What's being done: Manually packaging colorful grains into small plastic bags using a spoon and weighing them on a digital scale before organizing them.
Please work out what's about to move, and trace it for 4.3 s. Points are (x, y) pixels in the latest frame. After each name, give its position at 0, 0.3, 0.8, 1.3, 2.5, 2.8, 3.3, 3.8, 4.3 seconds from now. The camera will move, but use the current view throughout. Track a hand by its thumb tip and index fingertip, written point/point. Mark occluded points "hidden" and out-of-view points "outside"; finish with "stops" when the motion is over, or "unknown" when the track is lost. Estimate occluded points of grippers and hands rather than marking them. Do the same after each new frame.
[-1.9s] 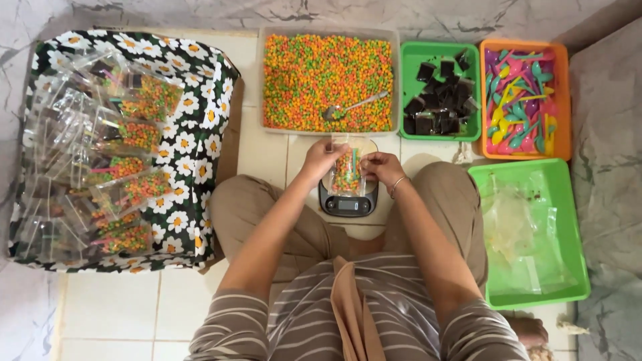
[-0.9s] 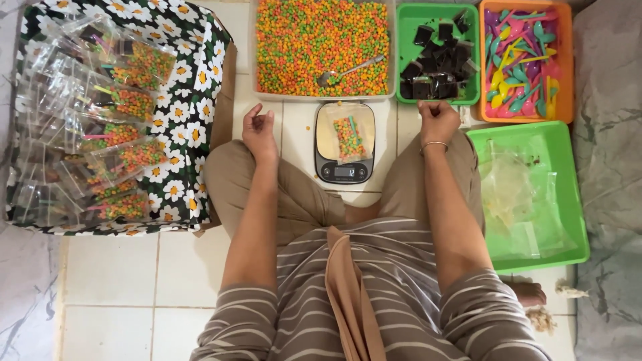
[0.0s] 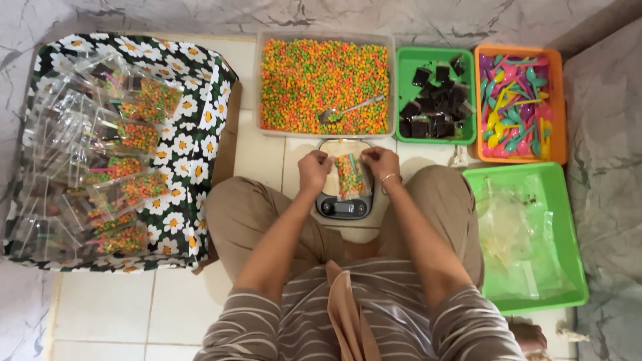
clear bag filled with colorful grains: (349, 174) (347, 173) (358, 119) (414, 75) hidden hidden hidden hidden (425, 101)
small dark chocolate packet: hidden hidden hidden (448, 123) (468, 105) (470, 113) (463, 122) (462, 112) (470, 109)
crumpled white tissue: (459, 157) (459, 157) (459, 157) (459, 157) (459, 157) (459, 157) (459, 157) (470, 140) (483, 119)
left hand: (332, 160)/(327, 158) (336, 162)/(330, 159) (390, 134)/(346, 98) (435, 95)/(407, 72) (467, 105)/(469, 101) (474, 111)/(475, 107) (469, 124)/(469, 118) (471, 115)/(470, 114) (473, 117)/(475, 113)
right hand: (362, 159)/(363, 154) (362, 161)/(365, 157) (366, 138)/(371, 131) (445, 121)/(449, 120) (479, 120)/(478, 117) (479, 124)/(478, 122) (470, 133)/(468, 131) (452, 161)/(448, 157) (470, 126)/(482, 104)

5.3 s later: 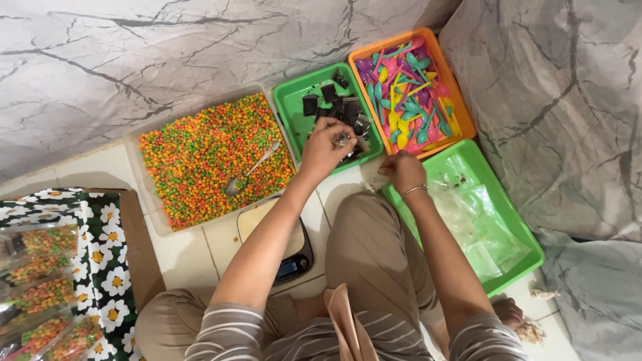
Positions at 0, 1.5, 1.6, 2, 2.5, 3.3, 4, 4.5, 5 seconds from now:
clear bag filled with colorful grains: hidden (292, 186) (291, 189) (298, 238) (291, 253) (293, 249) (278, 259) (274, 261) (240, 262)
small dark chocolate packet: (343, 139) (307, 210) (306, 210) (289, 228) (290, 236) (285, 233) (270, 244) (266, 250) (234, 255)
left hand: (354, 144)/(351, 139) (336, 196)/(266, 170) (336, 196)/(267, 172) (306, 228)/(291, 210) (296, 243)/(280, 236) (283, 228)/(271, 223) (266, 241)/(261, 237) (262, 244)/(259, 238) (226, 258)/(221, 255)
right hand: (381, 174)/(383, 168) (312, 214)/(308, 207) (310, 222)/(305, 211) (297, 237)/(300, 228) (302, 239)/(305, 230) (298, 215)/(289, 199) (281, 232)/(278, 221) (272, 236)/(270, 230) (238, 242)/(234, 237)

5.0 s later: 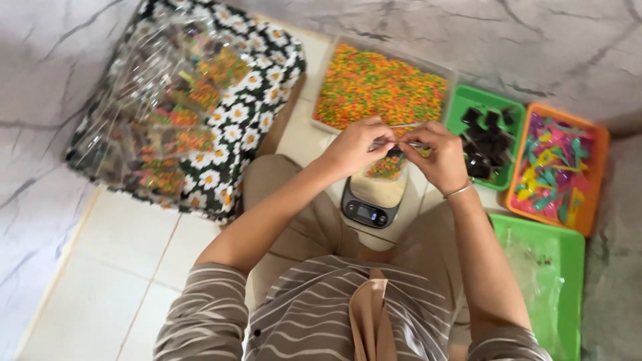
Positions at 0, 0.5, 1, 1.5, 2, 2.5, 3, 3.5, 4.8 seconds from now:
clear bag filled with colorful grains: (386, 162) (306, 141) (180, 155) (168, 112) (181, 118) (191, 111) (186, 110) (191, 113) hidden
small dark chocolate packet: (394, 152) (310, 126) hidden hidden hidden hidden hidden hidden hidden
left hand: (392, 149)/(390, 144) (301, 120)/(305, 117) (161, 147)/(160, 146) (157, 118)/(156, 119) (134, 137)/(119, 130) (216, 162)/(213, 138) (200, 156)/(204, 128) (202, 131)/(203, 122) (292, 138)/(295, 130)
right hand: (401, 147)/(403, 141) (324, 113)/(318, 108) (280, 160)/(274, 157) (274, 168)/(270, 165) (275, 167)/(271, 164) (275, 166)/(270, 164) (273, 167)/(269, 164) (303, 166)/(300, 161) (485, 273)/(503, 282)

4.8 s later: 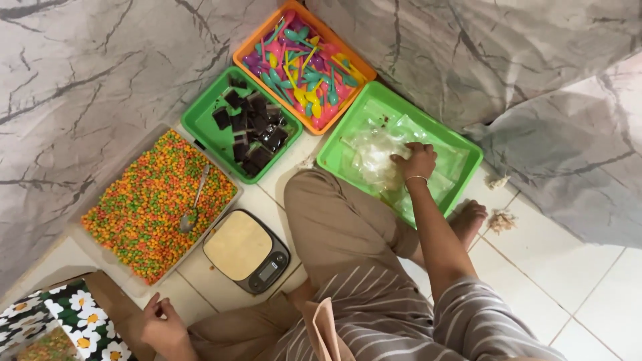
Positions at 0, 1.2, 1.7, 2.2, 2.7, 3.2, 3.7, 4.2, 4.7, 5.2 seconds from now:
clear zip bag: (393, 155) (359, 135) (345, 134) (343, 141) (338, 149) (299, 107) (295, 85) (292, 88) (285, 104) (267, 131)
teal plastic spoon: hidden hidden hidden hidden hidden hidden hidden (334, 55) (292, 104) (267, 137)
left hand: (164, 303)/(157, 296) (379, 152)/(337, 108) (338, 156)/(316, 102) (334, 163)/(323, 125) (324, 167)/(314, 111) (321, 127)/(281, 82) (311, 100)/(279, 59) (309, 102)/(277, 62) (315, 123)/(269, 67) (264, 150)/(234, 104)
right hand: (393, 158)/(408, 146) (386, 134)/(379, 126) (360, 147)/(357, 124) (359, 148)/(353, 136) (349, 154)/(350, 139) (350, 75)/(347, 70) (314, 81)/(313, 82) (332, 68)/(338, 60) (302, 103)/(297, 102) (292, 134)/(281, 123)

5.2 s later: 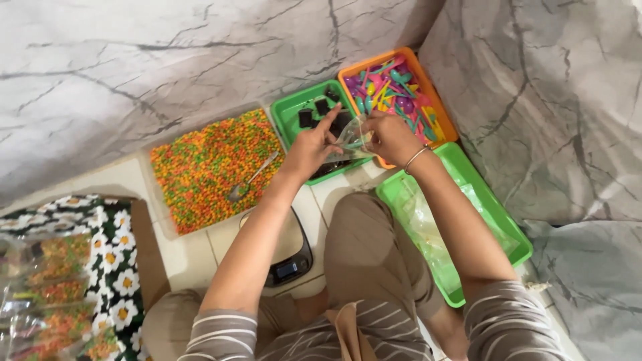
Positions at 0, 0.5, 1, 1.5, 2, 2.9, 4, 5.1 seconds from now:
clear zip bag: (350, 138) (287, 155) (157, 183) (136, 198) (141, 199) (137, 204) (136, 201) (194, 171)
metal spoon: (253, 178) (253, 178) (262, 176) (266, 178) (241, 152) (223, 189) (225, 198) (193, 155)
left hand: (341, 153)/(339, 105) (313, 181)/(279, 125) (189, 185)/(137, 169) (167, 198)/(115, 188) (169, 198)/(123, 192) (165, 202)/(121, 197) (163, 199)/(119, 194) (215, 171)/(175, 163)
right hand: (367, 150)/(363, 137) (302, 158)/(297, 150) (280, 160)/(278, 160) (286, 161)/(281, 158) (267, 143)/(269, 133) (238, 175)/(239, 174) (234, 181)/(237, 185) (219, 142)/(218, 140)

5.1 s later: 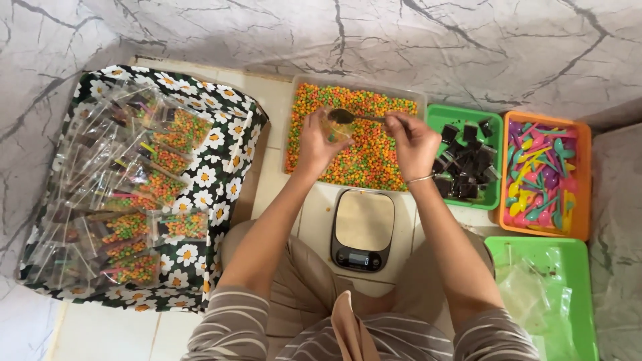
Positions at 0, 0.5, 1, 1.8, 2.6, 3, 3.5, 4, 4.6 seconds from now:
clear zip bag: (338, 127) (275, 110) (277, 111) (311, 117) (308, 108) (295, 105) (303, 109) (337, 119) (339, 118)
metal spoon: (361, 117) (350, 107) (327, 111) (373, 104) (364, 111) (334, 159) (350, 165) (401, 117) (386, 105)
left hand: (356, 139)/(326, 110) (297, 115)/(268, 95) (297, 119)/(269, 96) (327, 130)/(301, 103) (323, 115)/(299, 95) (311, 114)/(284, 92) (320, 118)/(295, 95) (351, 131)/(330, 103) (355, 129)/(330, 101)
right hand: (390, 120)/(391, 117) (377, 112)/(374, 112) (351, 114)/(348, 112) (413, 105)/(408, 107) (405, 117)/(399, 113) (360, 151)/(357, 151) (377, 155)/(377, 160) (447, 117)/(439, 119) (421, 116)/(416, 111)

